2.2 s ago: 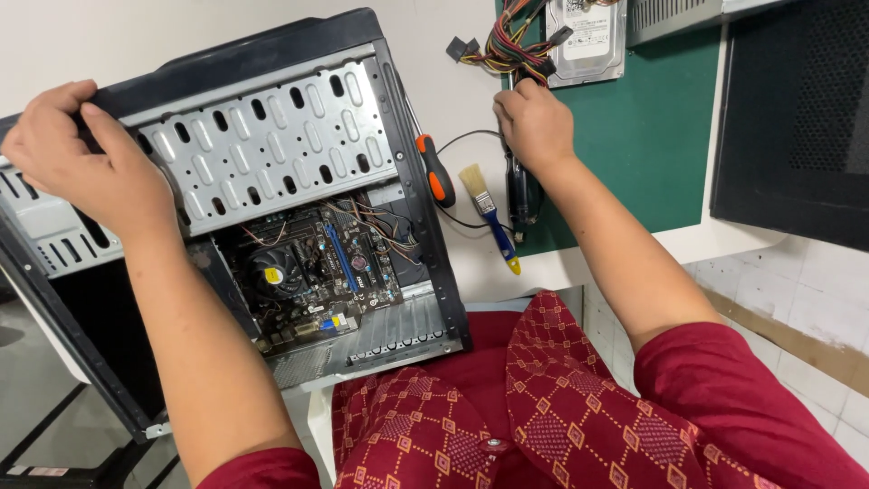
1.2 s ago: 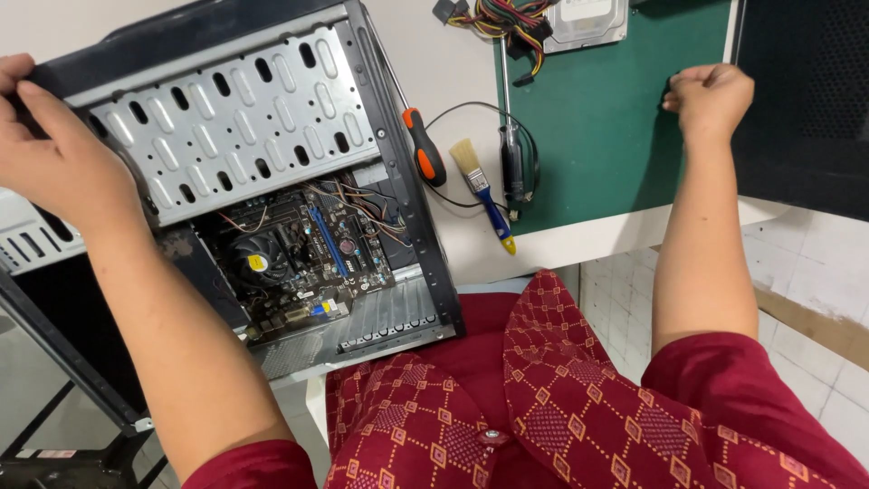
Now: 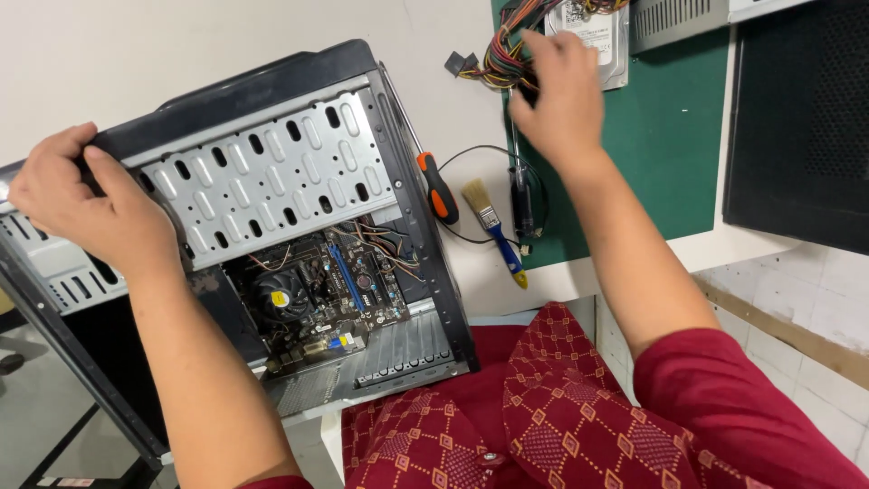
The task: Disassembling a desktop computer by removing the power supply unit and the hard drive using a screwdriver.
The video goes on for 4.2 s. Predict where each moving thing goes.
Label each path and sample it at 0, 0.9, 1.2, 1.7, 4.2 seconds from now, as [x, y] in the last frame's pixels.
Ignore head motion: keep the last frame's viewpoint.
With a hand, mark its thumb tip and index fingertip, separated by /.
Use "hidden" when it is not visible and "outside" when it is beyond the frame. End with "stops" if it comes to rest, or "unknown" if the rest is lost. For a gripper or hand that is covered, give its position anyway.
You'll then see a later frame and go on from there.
bundle of multicolored power supply cables: [509, 57] [606, 68] [604, 70] [596, 25] [523, 45]
left hand: [83, 155]/[94, 133] [239, 85]/[250, 67] [546, 45]/outside outside [491, 10]/[503, 17]
right hand: [528, 92]/[523, 42] [610, 86]/[640, 59] [604, 102]/[632, 71] [585, 58]/[625, 47] [519, 78]/[516, 60]

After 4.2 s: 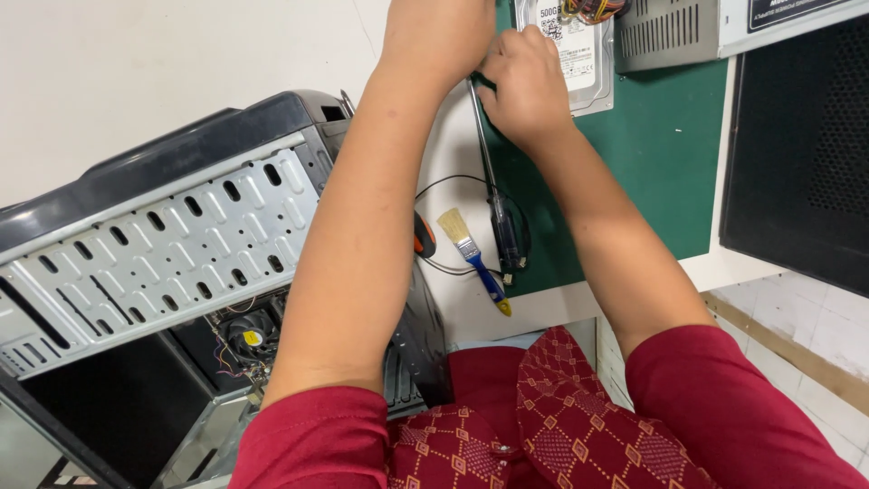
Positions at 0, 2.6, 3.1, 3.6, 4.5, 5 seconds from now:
bundle of multicolored power supply cables: [489, 57] hidden hidden [455, 63] stops
right hand: [490, 88]/[485, 70] [501, 20]/[494, 19] [516, 63]/[504, 40] [485, 141]/[485, 95] [265, 325]/[237, 317] [297, 277]/[302, 261]

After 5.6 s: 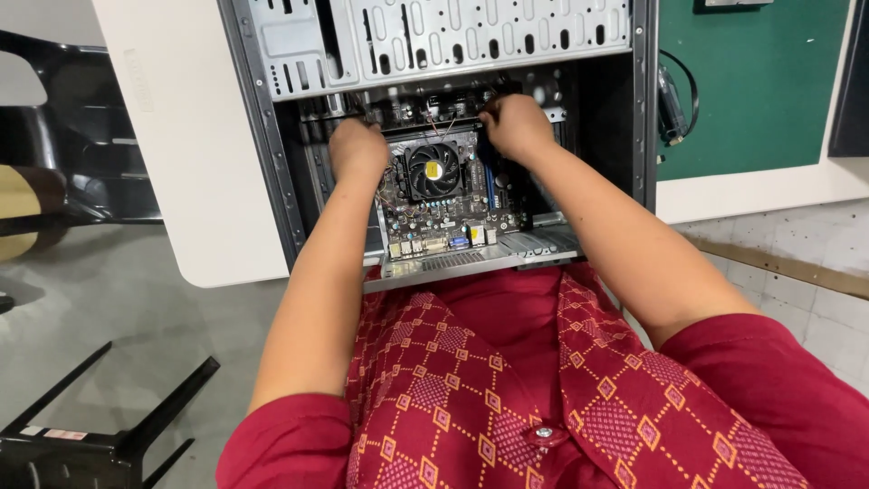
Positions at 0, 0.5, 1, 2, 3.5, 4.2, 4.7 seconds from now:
black RAM stick: [429, 130] [431, 126] [427, 128] [509, 115] outside [799, 9] [799, 9]
left hand: [376, 129]/[372, 145] [369, 136]/[370, 143] [367, 131]/[367, 148] [382, 112]/[366, 139] [380, 123]/[365, 136] [378, 132]/[360, 151] [394, 133]/[376, 153]
right hand: [484, 118]/[487, 120] [486, 118]/[491, 119] [497, 116]/[489, 117] [571, 125]/[574, 116] [786, 5]/[777, 13] [504, 164]/[506, 162] [503, 174]/[508, 171]

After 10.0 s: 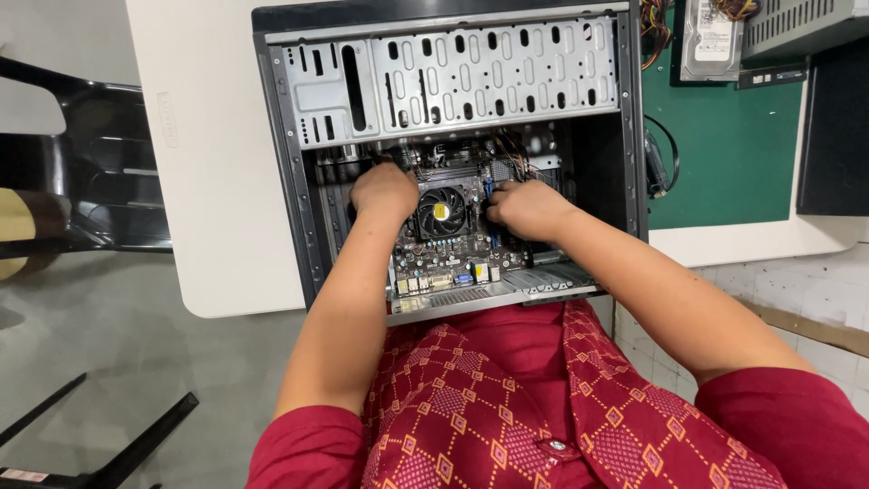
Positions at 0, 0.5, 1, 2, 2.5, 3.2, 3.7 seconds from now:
right hand: [506, 218]/[502, 219] [507, 220]/[507, 217] [517, 238]/[512, 226] [516, 234]/[503, 227] [522, 232]/[509, 224] [507, 220]/[512, 215] [501, 227]/[507, 215]

